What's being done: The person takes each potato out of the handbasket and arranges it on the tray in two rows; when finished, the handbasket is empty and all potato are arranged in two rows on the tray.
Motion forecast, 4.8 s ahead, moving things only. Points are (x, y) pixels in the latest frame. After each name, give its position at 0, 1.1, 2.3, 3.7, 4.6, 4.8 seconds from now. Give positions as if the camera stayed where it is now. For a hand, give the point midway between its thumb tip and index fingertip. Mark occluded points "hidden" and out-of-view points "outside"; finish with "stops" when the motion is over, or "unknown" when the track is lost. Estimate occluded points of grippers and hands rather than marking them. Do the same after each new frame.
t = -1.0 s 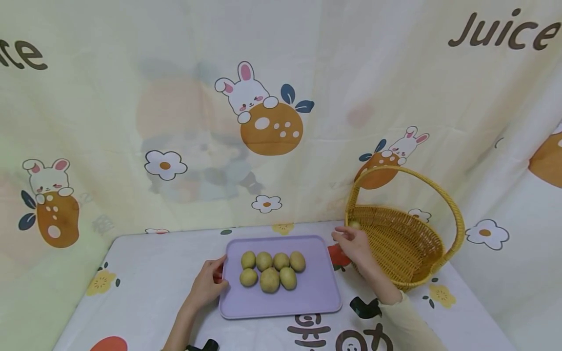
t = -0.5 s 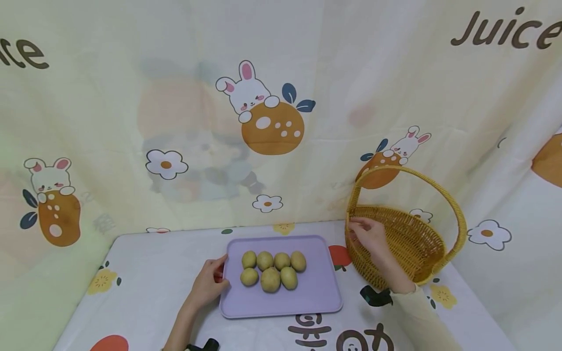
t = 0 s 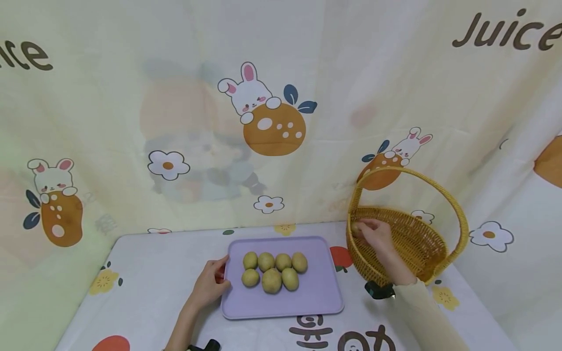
small yellow potato: (356, 229) (357, 229) (357, 230) (354, 238) (324, 258) (318, 266)
right hand: (364, 221) (364, 223) (365, 225) (364, 233) (335, 252) (328, 260)

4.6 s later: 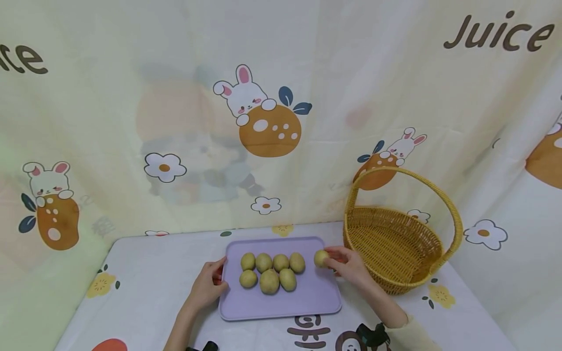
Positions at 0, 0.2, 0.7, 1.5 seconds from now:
small yellow potato: (321, 258) (315, 267) (308, 276) (306, 276)
right hand: (332, 252) (325, 260) (317, 269) (318, 268)

